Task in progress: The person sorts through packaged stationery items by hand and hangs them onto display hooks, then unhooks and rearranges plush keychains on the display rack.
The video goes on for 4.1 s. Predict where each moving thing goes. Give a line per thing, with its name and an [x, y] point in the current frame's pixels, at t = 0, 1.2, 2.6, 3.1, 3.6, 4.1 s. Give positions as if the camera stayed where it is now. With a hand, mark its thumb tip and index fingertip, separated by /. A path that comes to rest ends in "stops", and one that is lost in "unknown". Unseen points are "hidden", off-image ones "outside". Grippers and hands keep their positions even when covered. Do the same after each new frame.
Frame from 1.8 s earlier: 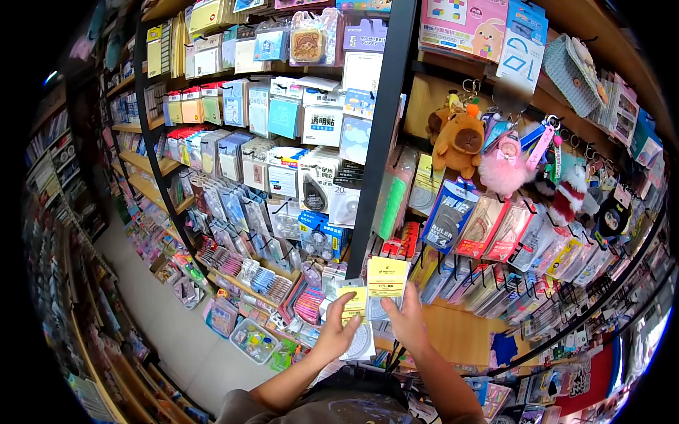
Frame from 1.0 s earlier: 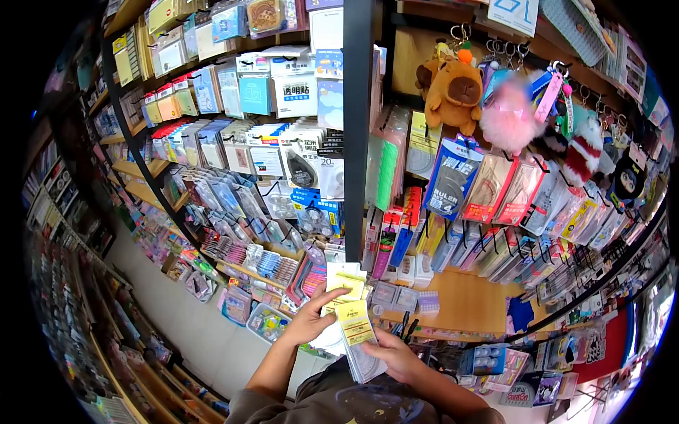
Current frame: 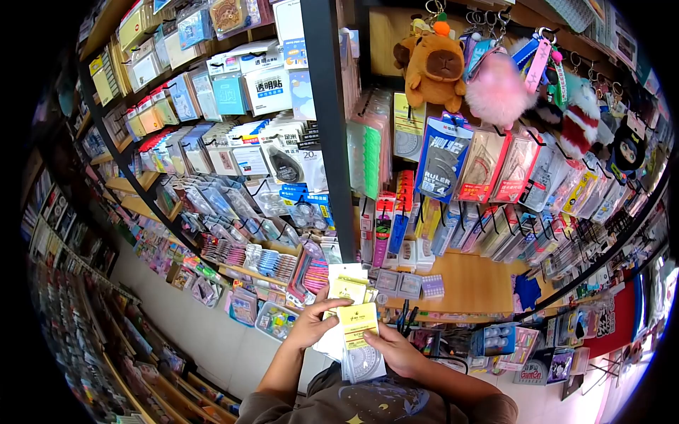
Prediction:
stack of yellow-topped protractor packs: [344, 299] [342, 295] [329, 313] [327, 311] [330, 314] [332, 317]
yellow-topped protractor pack: [362, 340] [365, 336] [409, 157] [407, 157] [407, 147] [404, 137]
left hand: [342, 320]/[348, 304] [346, 326]/[350, 304] [338, 316]/[333, 308] [336, 314]/[332, 307] [338, 316]/[334, 309] [340, 319]/[336, 312]
right hand: [365, 335]/[356, 327] [367, 332]/[368, 317] [413, 145]/[418, 138] [409, 144]/[413, 137] [409, 132]/[417, 131] [410, 174]/[417, 146]

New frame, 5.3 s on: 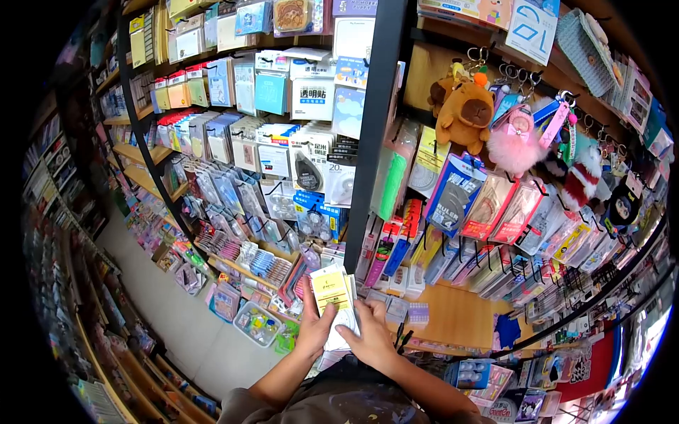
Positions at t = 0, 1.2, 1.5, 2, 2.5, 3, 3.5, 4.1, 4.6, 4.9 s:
stack of yellow-topped protractor packs: [335, 305] [338, 308] [343, 310] [354, 319] [353, 315] [350, 311] [345, 309] [355, 323] [353, 323] [347, 307]
yellow-topped protractor pack: hidden hidden hidden [379, 291] [379, 285] [384, 283] [362, 287] [376, 286] [379, 284] [387, 283]
left hand: [335, 304]/[307, 278] [347, 320]/[328, 292] [347, 321]/[329, 294] [358, 319]/[345, 303] [358, 315]/[343, 298] [352, 311]/[332, 287] [351, 321]/[342, 287] [360, 320]/[348, 288] [358, 320]/[344, 282] [348, 309]/[338, 273]
right hand: [340, 329]/[358, 300] [357, 322]/[365, 299] [363, 318]/[372, 301] [376, 305]/[384, 284] [371, 299]/[380, 284] [372, 295]/[385, 278] [358, 303]/[373, 291] [365, 298]/[374, 281] [363, 297]/[378, 278] [371, 299]/[382, 281]

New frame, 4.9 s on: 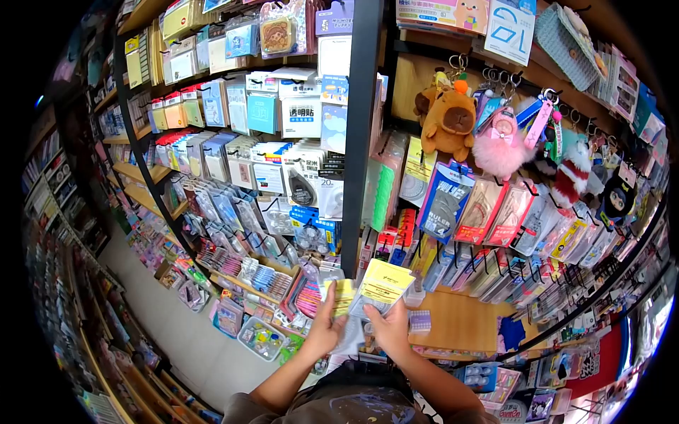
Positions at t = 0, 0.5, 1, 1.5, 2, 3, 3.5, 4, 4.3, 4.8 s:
yellow-topped protractor pack: [381, 291] [351, 294] [371, 295] [415, 232] [418, 196] [420, 196] [419, 189] [416, 175] stops
left hand: [345, 318]/[333, 283] [350, 324]/[341, 296] [349, 325]/[343, 291] [346, 328]/[341, 298] [343, 327]/[337, 298] [346, 329]/[340, 299] [346, 331]/[341, 302] [344, 334]/[336, 303] [343, 333]/[333, 302] [336, 313]/[304, 283]
right hand: [366, 307]/[376, 289] [360, 316]/[372, 303] [369, 307]/[371, 288] [406, 247]/[414, 224] [412, 208]/[417, 194] [413, 206]/[417, 194] [414, 194]/[422, 186] [413, 211]/[413, 215] [419, 201]/[412, 210] [344, 325]/[357, 306]

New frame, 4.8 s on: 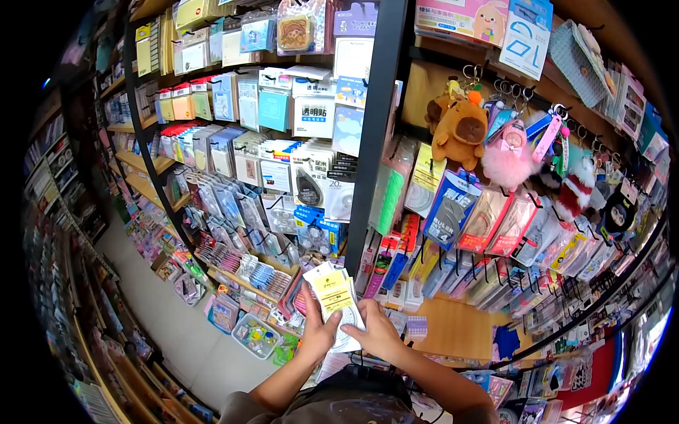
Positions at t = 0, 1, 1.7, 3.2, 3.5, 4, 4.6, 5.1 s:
stack of yellow-topped protractor packs: [338, 307] [336, 315] [329, 313] [336, 323] [330, 318] [335, 323] [339, 324] [341, 325]
yellow-topped protractor pack: hidden hidden hidden [359, 301] [339, 299] [343, 296] [360, 297] [360, 296]
left hand: [339, 315]/[307, 283] [325, 313]/[320, 301] [330, 316]/[323, 303] [336, 320]/[331, 307] [334, 315]/[326, 299] [335, 318]/[330, 307] [342, 319]/[338, 308] [343, 322]/[338, 308]
right hand: [346, 327]/[360, 309] [347, 325]/[352, 316] [347, 316]/[355, 294] [349, 309]/[362, 291] [348, 316]/[354, 303] [351, 307]/[359, 294] [351, 302]/[361, 284] [351, 301]/[362, 288]

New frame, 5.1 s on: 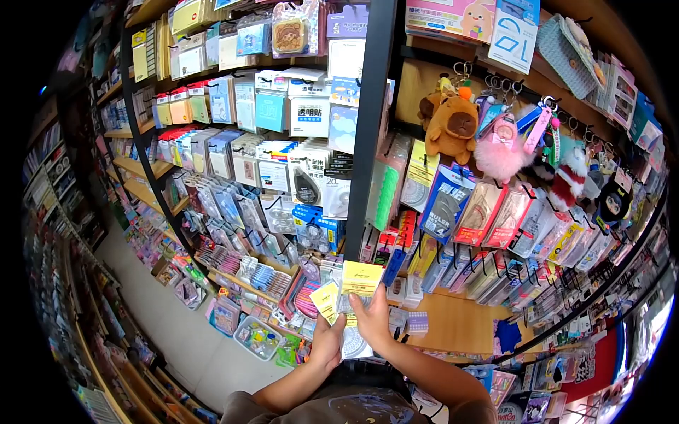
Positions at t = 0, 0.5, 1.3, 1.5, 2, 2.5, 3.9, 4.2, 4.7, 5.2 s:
stack of yellow-topped protractor packs: [342, 320] [336, 309] [343, 319] [342, 320] [341, 319] [341, 320] [336, 305] [337, 304] [330, 302] [340, 305]
yellow-topped protractor pack: [360, 289] [347, 294] [410, 229] [419, 203] [420, 197] [421, 198] [419, 177] stops
left hand: [344, 316]/[338, 303] [346, 311]/[336, 297] [339, 316]/[335, 304] [337, 315]/[333, 305] [336, 316]/[332, 306] [336, 316]/[333, 307] [328, 301]/[326, 292] [319, 300]/[323, 292] [318, 299]/[318, 290] [342, 314]/[340, 302]
right hand: [351, 296]/[362, 282] [357, 308]/[357, 298] [405, 234]/[414, 222] [413, 207]/[420, 195] [416, 199]/[418, 189] [418, 200]/[424, 190] [348, 319]/[360, 303] [346, 318]/[359, 305] [350, 318]/[361, 301] [352, 309]/[361, 296]

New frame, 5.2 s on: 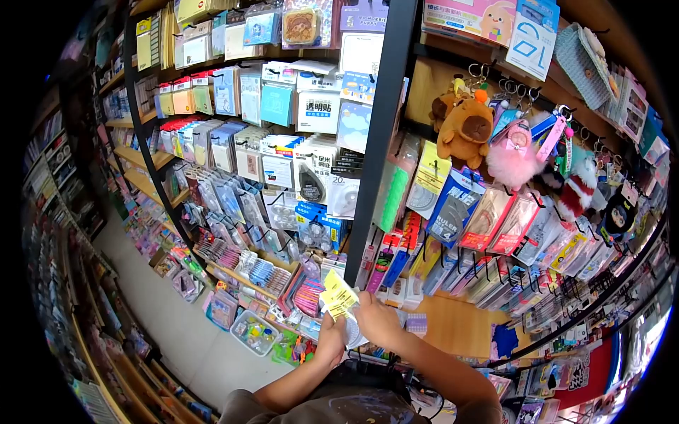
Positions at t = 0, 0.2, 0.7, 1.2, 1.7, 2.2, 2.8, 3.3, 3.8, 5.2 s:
stack of yellow-topped protractor packs: [342, 307] [350, 315] [348, 309] [348, 310] [357, 318] [361, 323] [362, 324] [359, 324] [350, 315] [353, 313]
yellow-topped protractor pack: hidden [367, 273] [377, 283] [354, 290] [369, 281] [375, 294] [377, 293] [373, 299] [356, 297] [431, 200]
left hand: [343, 317]/[342, 304] [344, 314]/[346, 303] [353, 313]/[353, 299] [353, 313]/[350, 297] [356, 319]/[355, 306] [360, 319]/[360, 310] [363, 319]/[362, 307] [360, 324]/[358, 309] [359, 320]/[356, 303] [348, 318]/[348, 305]
right hand: [355, 312]/[364, 299] [369, 290]/[371, 279] [368, 299]/[377, 279] [366, 311]/[372, 297] [372, 296]/[378, 284] [368, 303]/[378, 285] [369, 301]/[383, 288] [366, 303]/[378, 293] [371, 314]/[371, 303] [426, 202]/[425, 191]

